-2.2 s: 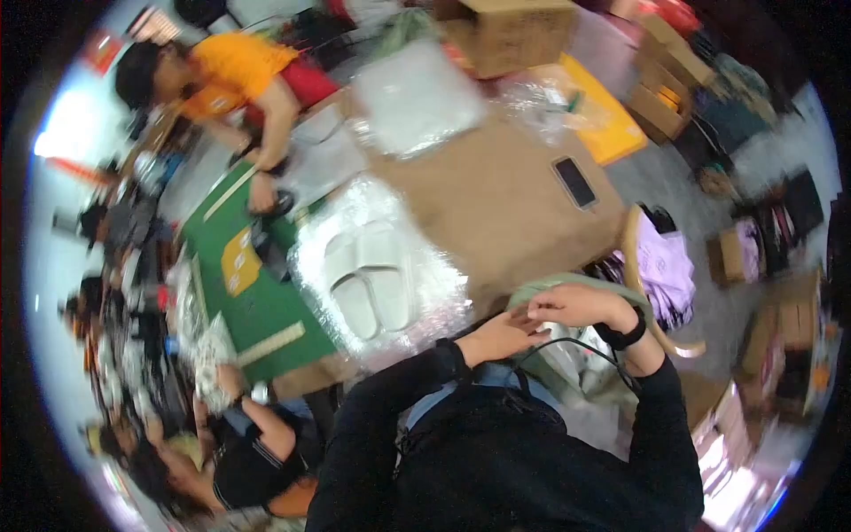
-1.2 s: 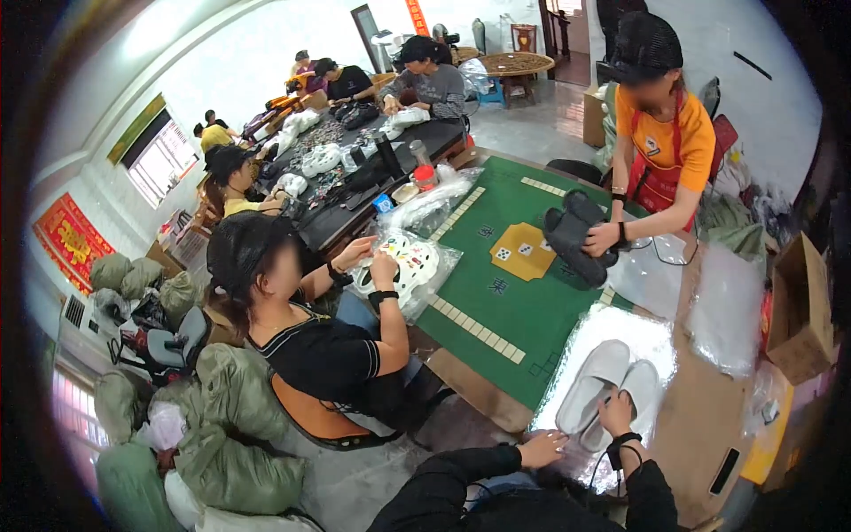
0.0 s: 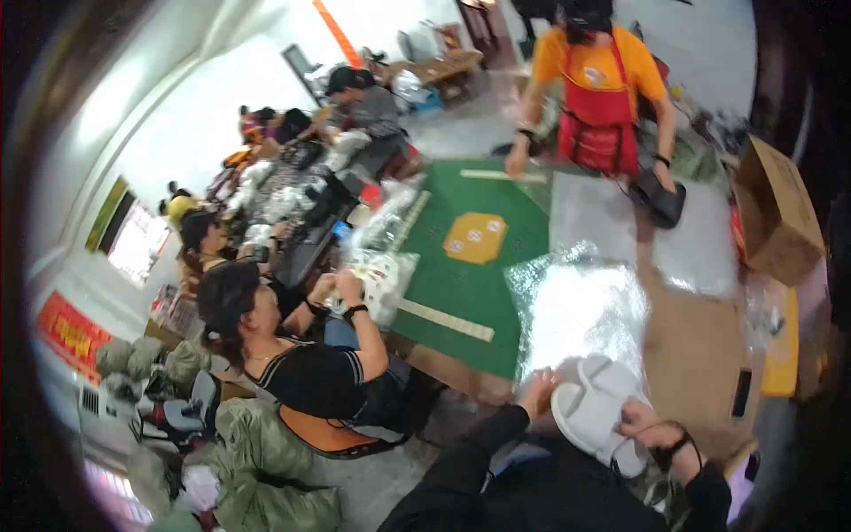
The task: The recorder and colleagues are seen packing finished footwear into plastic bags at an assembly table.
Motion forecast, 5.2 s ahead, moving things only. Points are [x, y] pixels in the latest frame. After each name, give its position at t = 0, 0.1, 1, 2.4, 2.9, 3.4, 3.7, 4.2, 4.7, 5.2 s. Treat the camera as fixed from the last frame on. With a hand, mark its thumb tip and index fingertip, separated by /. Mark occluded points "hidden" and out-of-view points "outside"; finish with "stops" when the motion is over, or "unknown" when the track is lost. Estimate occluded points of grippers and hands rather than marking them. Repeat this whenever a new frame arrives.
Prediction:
pair of white slide slippers: [601, 410] [605, 410] [599, 404] [627, 375] [608, 397] [597, 414] [588, 416] [591, 418] [595, 410] [616, 392]
clear plastic bag: [580, 326] [588, 329] [590, 321] [607, 346] [591, 333] [593, 331] [595, 338] [602, 329] [602, 328] [594, 341]
left hand: [566, 392]/[569, 380] [567, 394]/[570, 387] [542, 339]/[546, 333] [575, 382]/[593, 373] [566, 355]/[571, 342] [563, 355]/[572, 343] [561, 358]/[571, 343] [554, 354]/[557, 348] [550, 360]/[562, 334] [553, 364]/[570, 348]
right hand: [620, 432]/[617, 413] [619, 430]/[620, 419] [602, 423]/[595, 411] [619, 386]/[624, 385] [625, 402]/[627, 399] [620, 415]/[613, 404] [615, 424]/[610, 416] [599, 428]/[595, 415] [602, 422]/[599, 413] [615, 397]/[620, 399]

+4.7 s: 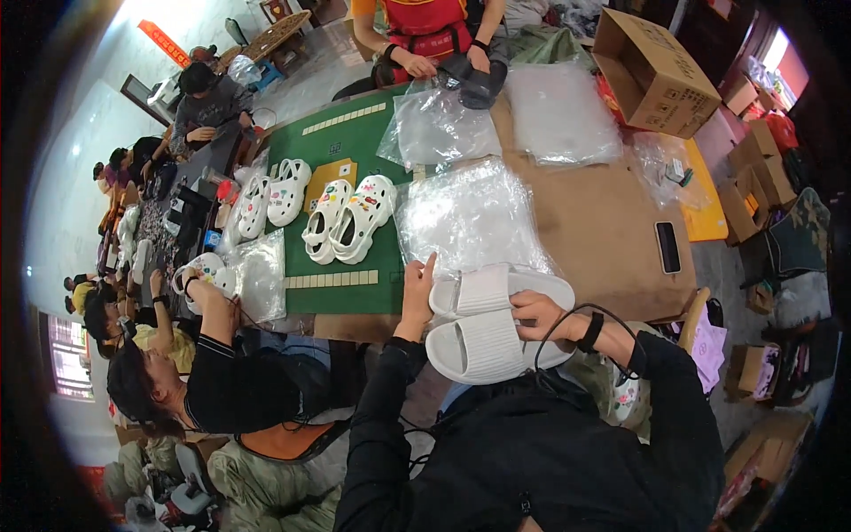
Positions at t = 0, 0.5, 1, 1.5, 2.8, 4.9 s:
pair of white slide slippers: [496, 323] [515, 293] [514, 288] [498, 255] [453, 264] [598, 210]
clear plastic bag: [472, 233] [468, 250] [477, 254] [477, 256] [457, 263] [598, 210]
left hand: [435, 286]/[433, 256] [439, 289]/[447, 266] [459, 292]/[464, 271] [492, 315]/[508, 292] [463, 303]/[475, 297] [470, 331]/[472, 313]
right hand: [517, 327]/[508, 320] [521, 296]/[528, 294] [511, 303]/[515, 296] [515, 285]/[521, 273] [491, 316]/[484, 303] [579, 255]/[581, 254]

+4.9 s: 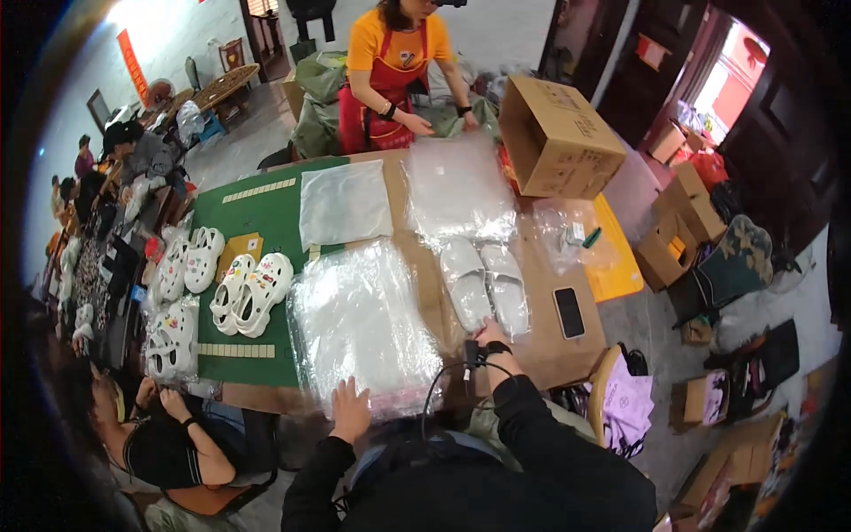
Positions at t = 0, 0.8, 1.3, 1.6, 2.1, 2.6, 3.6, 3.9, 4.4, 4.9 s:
pair of white slide slippers: [483, 285] [417, 147] [359, 190] [359, 190] [359, 190] [359, 190] hidden hidden hidden hidden
clear plastic bag: [483, 285] [417, 147] [359, 190] [359, 190] [359, 190] [359, 190] hidden hidden hidden hidden
left hand: [363, 406]/[364, 389] [359, 397]/[357, 378] [341, 412]/[330, 390] [339, 389]/[311, 377] [352, 372]/[331, 371] [357, 375]/[343, 370] [336, 367]/[324, 349] [336, 373]/[329, 355] [329, 398]/[315, 380] [330, 394]/[315, 375]
right hand: [475, 327]/[477, 326] [494, 152]/[494, 155] [465, 214]/[462, 214] [458, 221]/[452, 223] [420, 312]/[423, 306] [437, 317]/[443, 311] [489, 364]/[494, 358] [493, 371]/[498, 365] [506, 367]/[512, 361] [504, 368]/[520, 361]

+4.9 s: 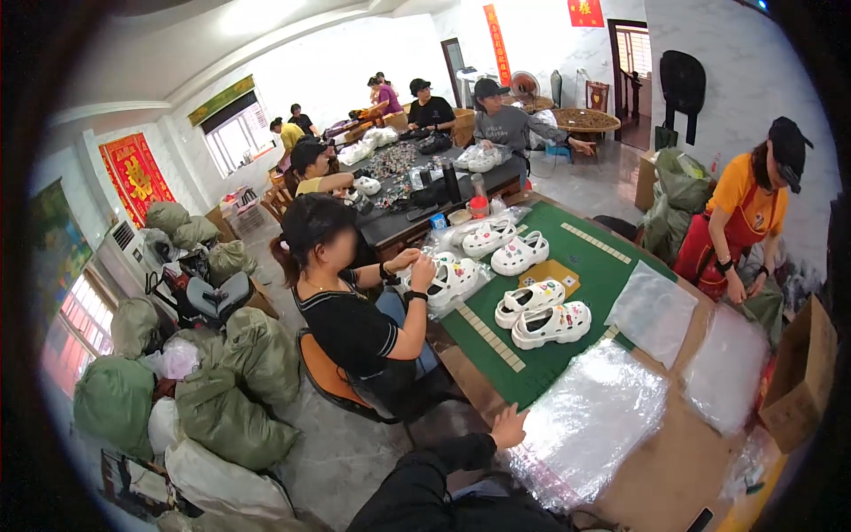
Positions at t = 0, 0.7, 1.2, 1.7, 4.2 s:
left hand: [531, 432]/[539, 411] [509, 400]/[517, 379] [509, 407]/[517, 384] [508, 404]/[517, 383] [516, 407]/[523, 371]
right hand: outside [612, 527]/outside unknown

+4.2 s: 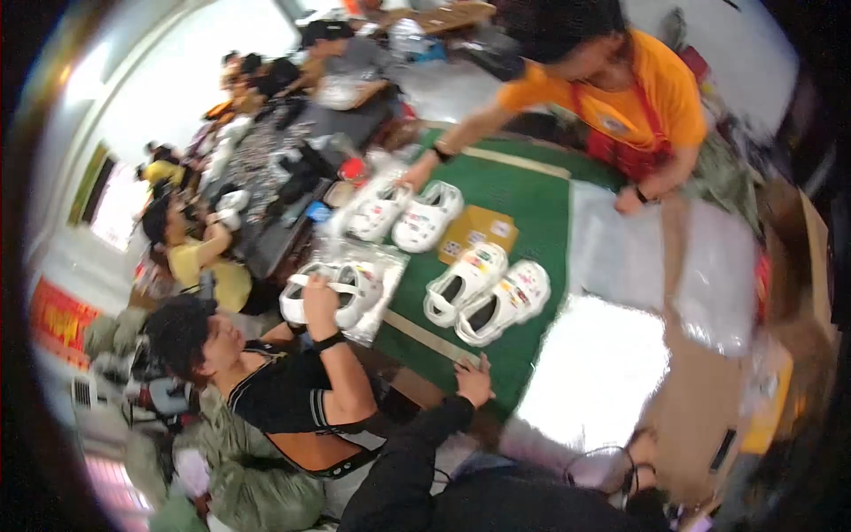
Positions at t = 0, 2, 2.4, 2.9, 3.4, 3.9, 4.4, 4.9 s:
pair of white clogs with charms: [330, 294] [330, 294] [330, 294] [330, 294] [544, 385] [539, 381] stops
left hand: [492, 395]/[482, 354] [525, 433]/[542, 418] [526, 431]/[546, 415] [530, 430]/[545, 418] [529, 429]/[547, 415] [534, 425]/[549, 415] [537, 428]/[550, 413] [540, 429]/[551, 412]
right hand: [634, 445]/[646, 430] [582, 417]/[601, 386] [585, 421]/[602, 386] [577, 403]/[598, 381] [563, 379]/[567, 359] [549, 370]/[542, 355] [550, 350]/[550, 344] [549, 351]/[550, 349]

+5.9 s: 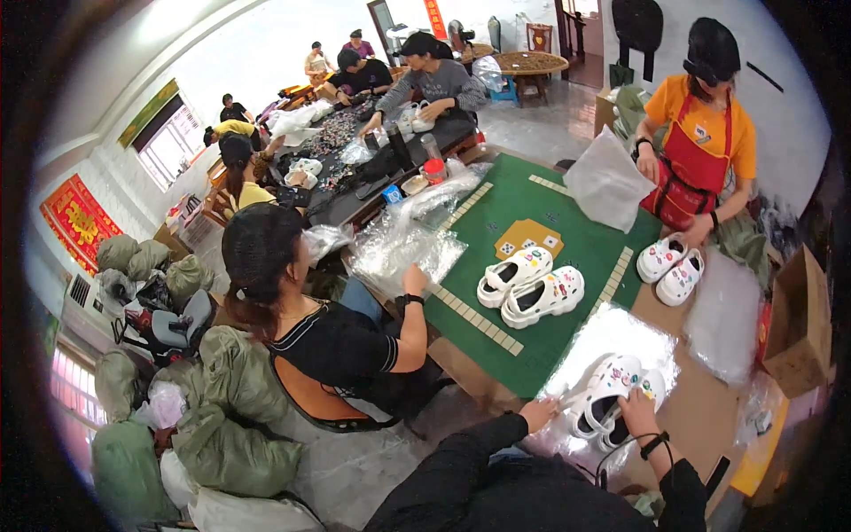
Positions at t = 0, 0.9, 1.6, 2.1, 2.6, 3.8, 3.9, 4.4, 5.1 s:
right hand: [626, 407]/[625, 403] [598, 411]/[611, 395] [597, 412]/[611, 401] stops

